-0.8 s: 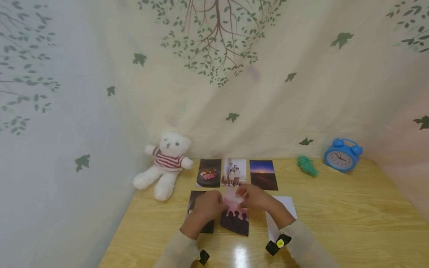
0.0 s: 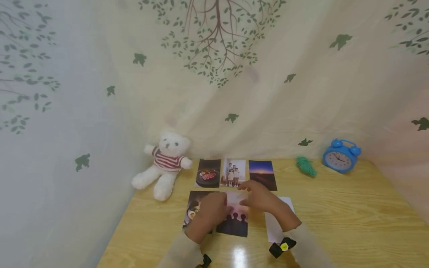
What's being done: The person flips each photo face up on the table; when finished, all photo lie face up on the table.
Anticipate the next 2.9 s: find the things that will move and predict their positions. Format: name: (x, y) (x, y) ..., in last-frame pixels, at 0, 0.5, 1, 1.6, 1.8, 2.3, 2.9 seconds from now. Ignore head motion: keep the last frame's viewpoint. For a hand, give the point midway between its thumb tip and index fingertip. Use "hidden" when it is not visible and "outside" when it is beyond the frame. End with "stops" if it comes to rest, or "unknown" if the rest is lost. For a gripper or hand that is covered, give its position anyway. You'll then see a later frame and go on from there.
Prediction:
left hand: (229, 206) (266, 218) (273, 227) (278, 219) (279, 215) (283, 210) (263, 208)
right hand: (240, 197) (272, 202) (283, 207) (280, 190) (276, 188) (272, 186) (268, 193)

